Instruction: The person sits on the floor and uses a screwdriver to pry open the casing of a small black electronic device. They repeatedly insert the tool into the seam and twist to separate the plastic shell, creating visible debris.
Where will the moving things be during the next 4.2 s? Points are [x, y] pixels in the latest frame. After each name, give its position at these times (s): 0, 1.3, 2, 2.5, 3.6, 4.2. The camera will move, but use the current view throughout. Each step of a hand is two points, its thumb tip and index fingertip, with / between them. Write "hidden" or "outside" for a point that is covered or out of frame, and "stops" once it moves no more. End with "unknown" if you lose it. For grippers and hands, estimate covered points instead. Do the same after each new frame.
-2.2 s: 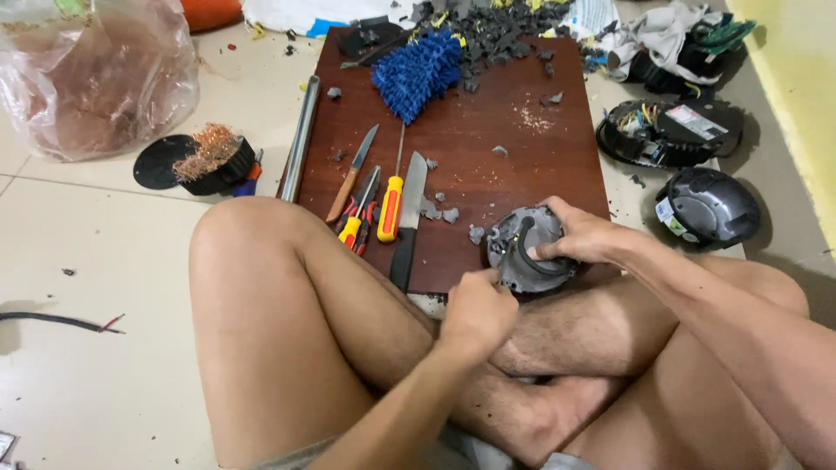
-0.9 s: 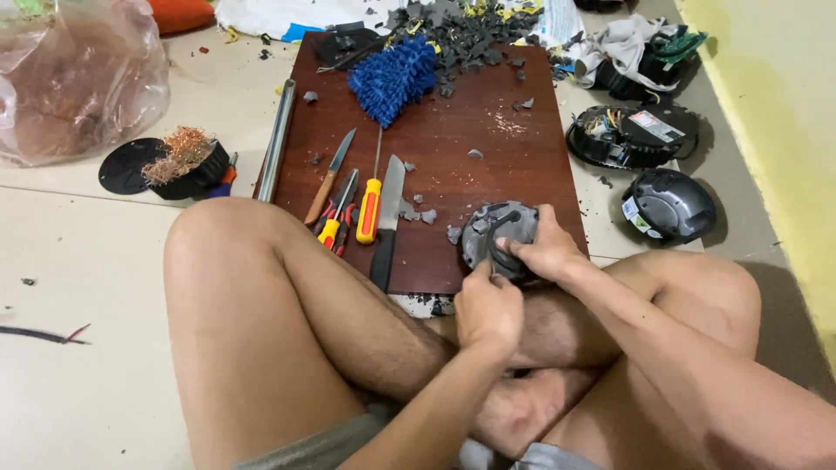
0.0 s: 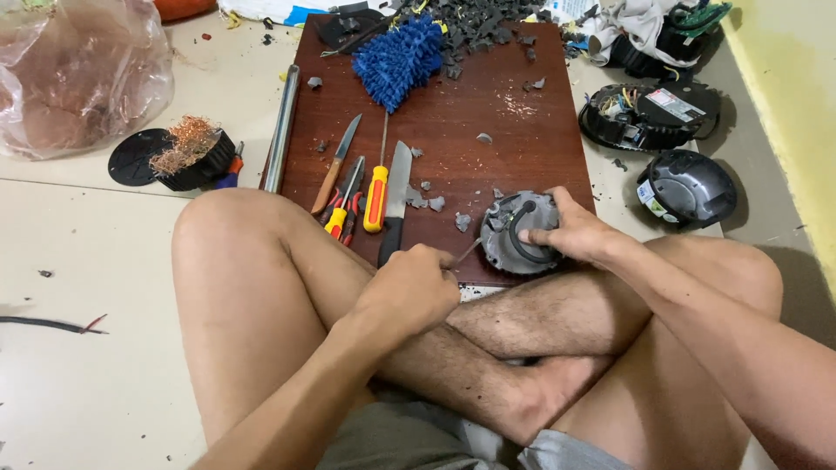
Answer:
dark blue-handled screwdriver: [456, 262] [463, 261] [472, 267] [461, 264] [468, 268] [436, 294]
left hand: [446, 277]/[453, 271] [461, 278]/[462, 269] [476, 276]/[476, 262] [446, 287]/[462, 278] [470, 287]/[475, 283] [463, 271]/[468, 288]

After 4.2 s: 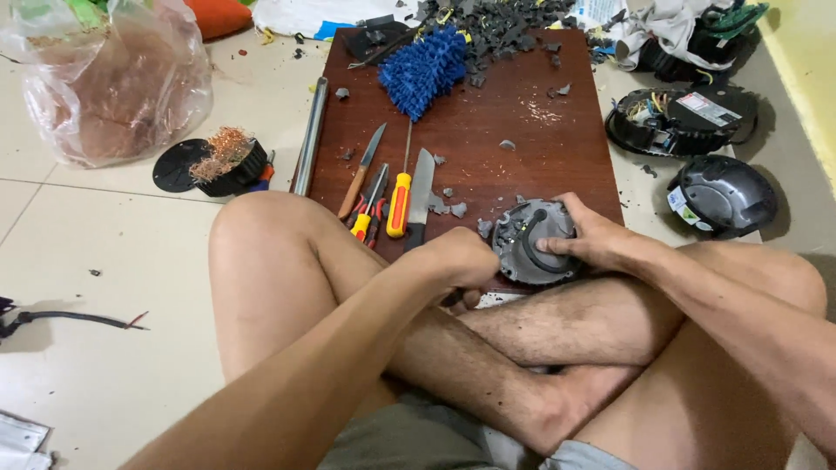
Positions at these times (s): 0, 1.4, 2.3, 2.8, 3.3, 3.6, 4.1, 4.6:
dark blue-handled screwdriver: [455, 295] [500, 253] [475, 255] [459, 271] [490, 253] [488, 250] [488, 249] [488, 261]
left hand: [482, 273]/[486, 289] [506, 285]/[497, 264] [466, 268]/[470, 271] [488, 259]/[475, 274] [486, 282]/[482, 277] [484, 269]/[493, 264] [480, 262]/[488, 258] [481, 284]/[489, 268]
right hand: [531, 247]/[544, 209] [534, 231]/[559, 203] [536, 235]/[556, 202] [539, 233]/[553, 203] [541, 228]/[560, 201] [540, 231]/[560, 201] [536, 229]/[557, 203] [536, 234]/[552, 196]

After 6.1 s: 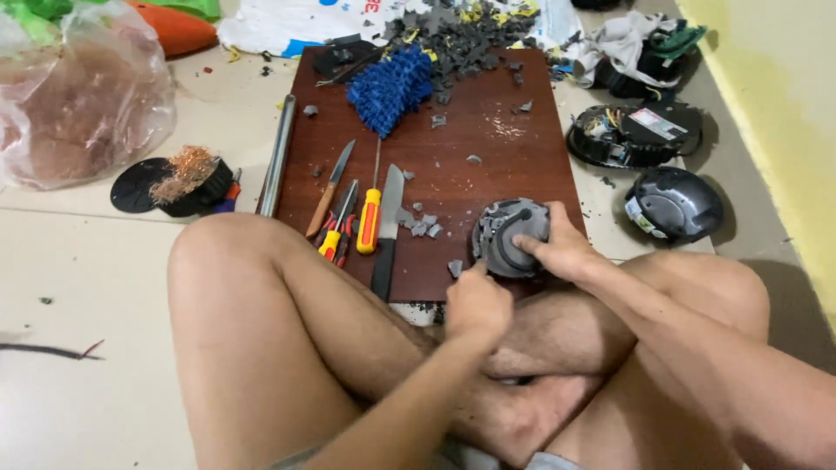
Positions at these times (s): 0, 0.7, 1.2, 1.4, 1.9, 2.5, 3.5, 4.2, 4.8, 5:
round grey and black motor casing: [511, 238] [503, 249] [506, 249] [506, 251] [514, 242] [512, 244] [521, 240] [491, 250] [482, 253] [484, 255]
dark blue-handled screwdriver: [479, 266] [449, 282] [416, 294] [441, 327] [475, 275] [432, 309] [490, 268] [455, 309] [454, 314] [453, 307]
left hand: [484, 280]/[483, 265] [439, 295]/[449, 293] [448, 285]/[448, 300] [461, 302]/[460, 314] [478, 287]/[477, 278] [465, 288]/[472, 284] [484, 287]/[484, 280] [447, 325]/[460, 300] [447, 330]/[466, 313] [444, 333]/[461, 315]
right hand: [511, 237]/[533, 208] [504, 249]/[518, 214] [506, 251]/[517, 213] [508, 251]/[520, 216] [511, 246]/[532, 214] [514, 245]/[533, 212] [526, 236]/[546, 209] [495, 270]/[492, 239] [490, 274]/[484, 256] [490, 269]/[490, 230]

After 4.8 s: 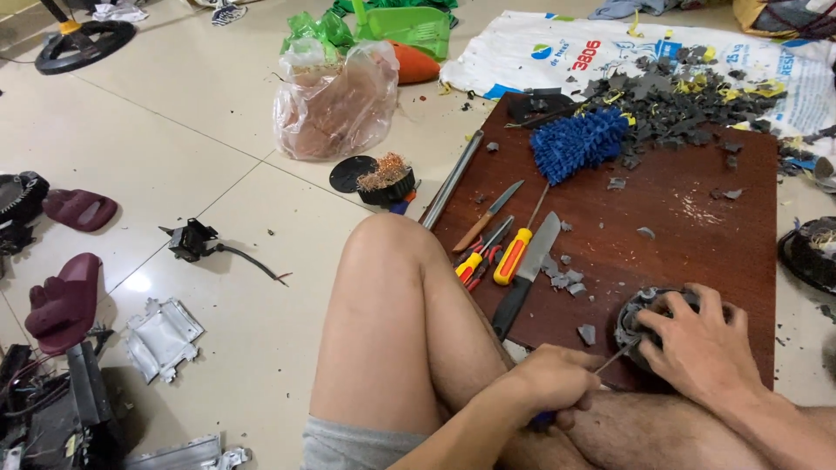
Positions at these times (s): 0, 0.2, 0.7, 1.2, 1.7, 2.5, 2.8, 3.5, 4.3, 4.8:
round grey and black motor casing: [643, 321] [646, 324] [687, 324] [695, 320] [690, 326] [682, 326] [682, 328] [710, 319] [688, 321] [690, 326]
dark blue-handled screwdriver: [597, 371] [598, 364] [635, 343] [628, 357] [624, 346] [624, 342] [622, 352] [660, 399] [634, 339] [628, 343]
left hand: [585, 384]/[610, 375] [582, 386]/[603, 376] [628, 370]/[634, 357] [623, 363]/[639, 356] [617, 357]/[627, 351] [614, 355]/[637, 343] [614, 360]/[629, 342] [685, 360]/[690, 372] [638, 349]/[641, 336] [620, 349]/[631, 339]
right hand: [646, 347]/[644, 325] [649, 341]/[661, 299] [679, 351]/[734, 289] [687, 345]/[746, 289] [694, 356]/[726, 287] [684, 352]/[729, 289] [681, 354]/[729, 290] [713, 346]/[773, 289] [687, 347]/[738, 287] [693, 356]/[734, 289]

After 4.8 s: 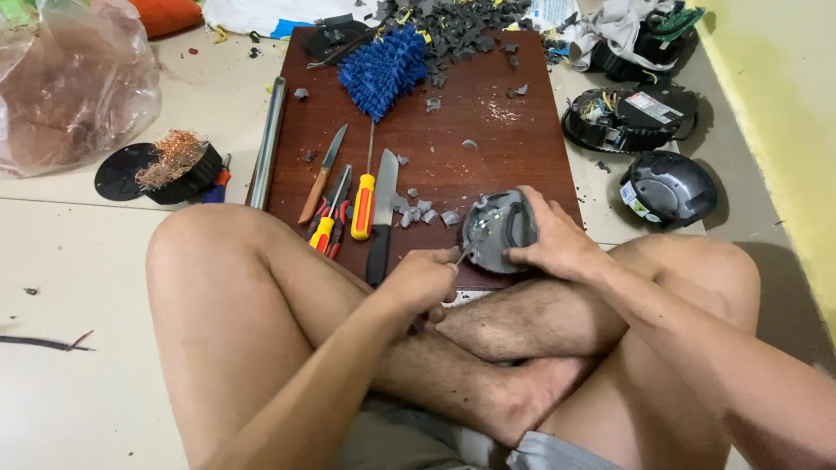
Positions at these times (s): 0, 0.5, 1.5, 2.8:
round grey and black motor casing: [499, 231] [494, 235] [496, 232] [587, 182]
dark blue-handled screwdriver: [456, 264] [448, 299] [456, 262] [350, 192]
left hand: [450, 272]/[459, 259] [464, 274]/[468, 272] [455, 271]/[455, 263] [363, 215]/[349, 195]
right hand: [506, 255]/[520, 189] [505, 255]/[513, 191] [503, 255]/[521, 190] [588, 186]/[644, 172]

